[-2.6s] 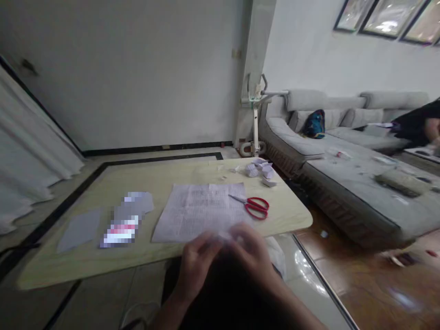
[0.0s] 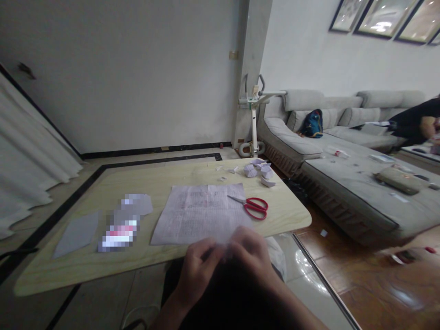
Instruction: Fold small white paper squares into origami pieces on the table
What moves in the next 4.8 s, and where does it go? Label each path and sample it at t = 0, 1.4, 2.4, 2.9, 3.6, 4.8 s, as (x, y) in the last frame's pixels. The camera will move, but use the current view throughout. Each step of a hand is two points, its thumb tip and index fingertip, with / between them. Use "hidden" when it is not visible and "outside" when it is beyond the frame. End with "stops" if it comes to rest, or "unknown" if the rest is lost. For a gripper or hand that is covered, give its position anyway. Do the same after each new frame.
small folded white paper: (225, 249) (226, 249) (230, 258) (225, 251) (227, 244) (223, 239)
left hand: (223, 243)/(223, 262) (220, 244)/(216, 265) (226, 249)/(222, 267) (223, 243)/(221, 257) (220, 239)/(224, 251) (219, 240)/(221, 233)
right hand: (230, 242)/(233, 255) (228, 239)/(236, 252) (230, 242)/(239, 256) (227, 243)/(234, 256) (232, 241)/(243, 254) (230, 245)/(228, 236)

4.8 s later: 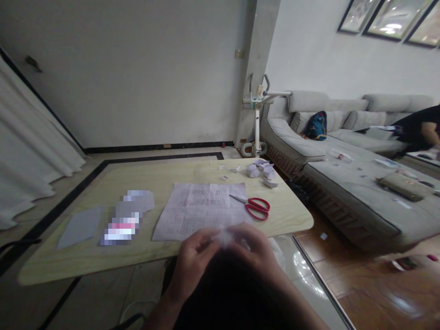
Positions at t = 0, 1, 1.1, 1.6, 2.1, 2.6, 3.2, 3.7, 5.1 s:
left hand: (220, 239)/(221, 231) (219, 237)/(224, 234) (222, 239)/(225, 235) (221, 241)/(225, 242) (221, 239)/(224, 246) (222, 238)/(222, 246) (224, 243)/(226, 252) (221, 238)/(224, 243) (227, 246)/(223, 267)
right hand: (230, 244)/(228, 235) (233, 239)/(229, 234) (232, 239)/(230, 235) (231, 240)/(232, 242) (231, 239)/(232, 240) (229, 240)/(230, 245) (227, 242)/(227, 243) (227, 242)/(231, 249) (234, 237)/(242, 256)

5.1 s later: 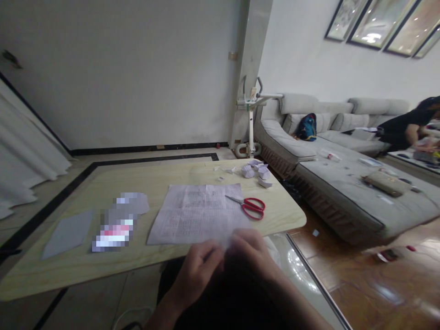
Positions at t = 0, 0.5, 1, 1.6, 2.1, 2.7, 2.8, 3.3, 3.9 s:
small folded white paper: (226, 242) (221, 243) (223, 245) (221, 248) (218, 246) (222, 244) (221, 244) (219, 246) (218, 248)
left hand: (224, 247)/(219, 268) (214, 246)/(209, 266) (219, 250)/(213, 269) (221, 250)/(215, 270) (222, 246)/(215, 264) stops
right hand: (230, 238)/(239, 256) (227, 243)/(233, 256) (229, 248)/(232, 257) (225, 243)/(229, 253) stops

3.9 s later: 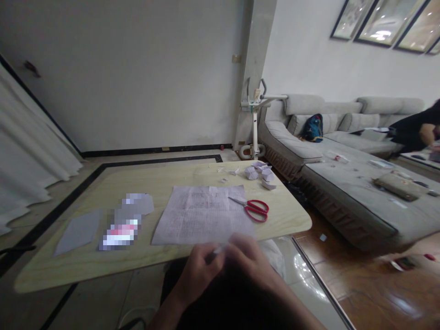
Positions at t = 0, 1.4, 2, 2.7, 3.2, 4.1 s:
small folded white paper: (221, 249) (228, 241) (227, 236) (226, 240) (229, 242) (226, 236)
left hand: (225, 250)/(220, 267) (229, 248)/(232, 233) (218, 240)/(227, 229) (224, 243)/(230, 251) (224, 243)/(228, 253) (225, 236)/(227, 241)
right hand: (226, 245)/(232, 258) (230, 242)/(230, 242) (230, 243)/(229, 236) (233, 245)/(230, 244) (236, 244)/(235, 249) (230, 237)/(232, 245)

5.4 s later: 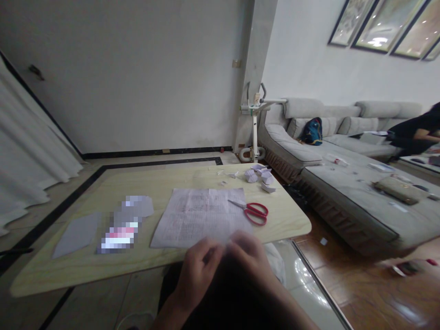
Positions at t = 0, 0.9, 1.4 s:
left hand: (221, 245)/(222, 256) (216, 243)/(214, 256) (220, 249)/(215, 267)
right hand: (228, 243)/(231, 251) (222, 250)/(228, 263) (224, 252)/(228, 263)

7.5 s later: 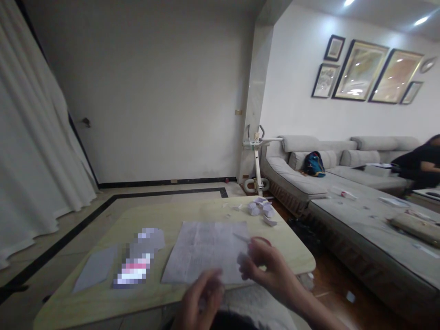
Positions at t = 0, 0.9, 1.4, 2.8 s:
small folded white paper: (241, 259) (225, 253) (228, 265) (225, 261)
left hand: (216, 285)/(218, 273) (225, 255)/(227, 264) (232, 266)/(231, 275) (222, 261)/(224, 271)
right hand: (241, 260)/(249, 271) (224, 249)/(226, 259) (231, 255)/(233, 268) (227, 262)/(230, 271)

